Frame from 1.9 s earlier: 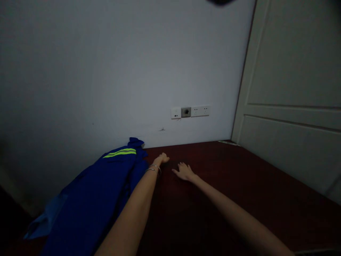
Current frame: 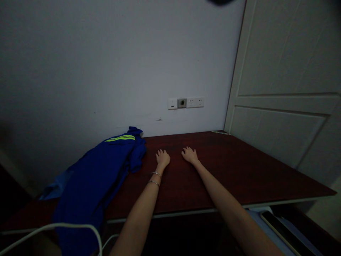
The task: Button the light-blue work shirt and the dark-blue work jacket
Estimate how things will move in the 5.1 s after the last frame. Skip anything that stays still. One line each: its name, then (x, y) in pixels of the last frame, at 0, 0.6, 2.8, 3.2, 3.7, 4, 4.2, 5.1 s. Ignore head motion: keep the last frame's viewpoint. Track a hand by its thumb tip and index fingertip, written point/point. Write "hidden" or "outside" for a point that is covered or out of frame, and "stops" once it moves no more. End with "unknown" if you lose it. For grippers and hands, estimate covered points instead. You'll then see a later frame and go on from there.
dark-blue work jacket: (99, 176) (99, 176) (120, 163) (117, 159) (113, 137) (111, 127) (111, 125) (125, 97)
left hand: (167, 155)/(165, 152) (167, 155)/(165, 152) (133, 137)/(132, 136) (132, 128)/(132, 128) (120, 95)/(118, 95) (117, 80)/(115, 81) (116, 76)/(114, 77) (115, 10)/(117, 17)
right hand: (182, 152)/(184, 149) (182, 152)/(184, 149) (183, 154)/(183, 151) (183, 154)/(183, 150) (164, 131)/(163, 129) (138, 100)/(136, 103) (130, 91)/(128, 94) (113, 15)/(114, 13)

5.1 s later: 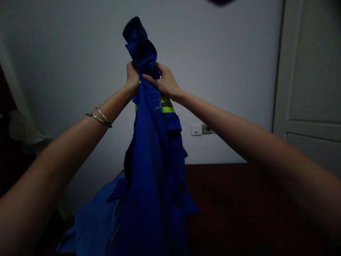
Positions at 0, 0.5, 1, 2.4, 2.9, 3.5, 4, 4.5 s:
dark-blue work jacket: (153, 156) (174, 155) (176, 161) hidden hidden (198, 175) (192, 191) (196, 198)
left hand: (146, 60)/(147, 65) (160, 50)/(161, 61) (158, 84)/(163, 81) unknown
right hand: (145, 69)/(146, 64) (172, 60)/(171, 65) (191, 89)/(190, 87) unknown

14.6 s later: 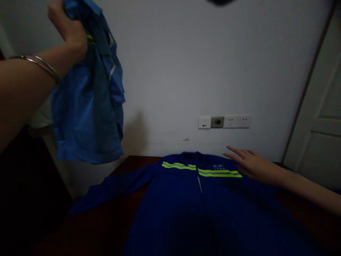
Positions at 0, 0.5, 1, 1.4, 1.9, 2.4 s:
light-blue work shirt: hidden hidden (242, 150) (245, 163) (245, 168) (245, 170)
right hand: (238, 165)/(224, 155) (224, 130)/(222, 108) (232, 93)/(226, 84) (246, 73)/(241, 77) (273, 88)/(247, 94) (205, 120)/(208, 94)

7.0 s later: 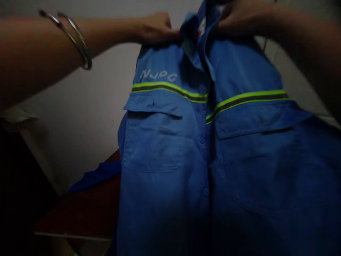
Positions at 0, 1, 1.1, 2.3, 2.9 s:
light-blue work shirt: (208, 153) (186, 168) (185, 168) (188, 177) (189, 176)
left hand: (174, 40)/(158, 57) (172, 126)/(170, 128) (172, 129)/(170, 130) (159, 149)/(158, 149) (157, 150)/(157, 151)
right hand: (217, 22)/(213, 48) (187, 125)/(193, 125) (188, 124)/(193, 126) (216, 152)/(215, 153) (206, 149)/(204, 149)

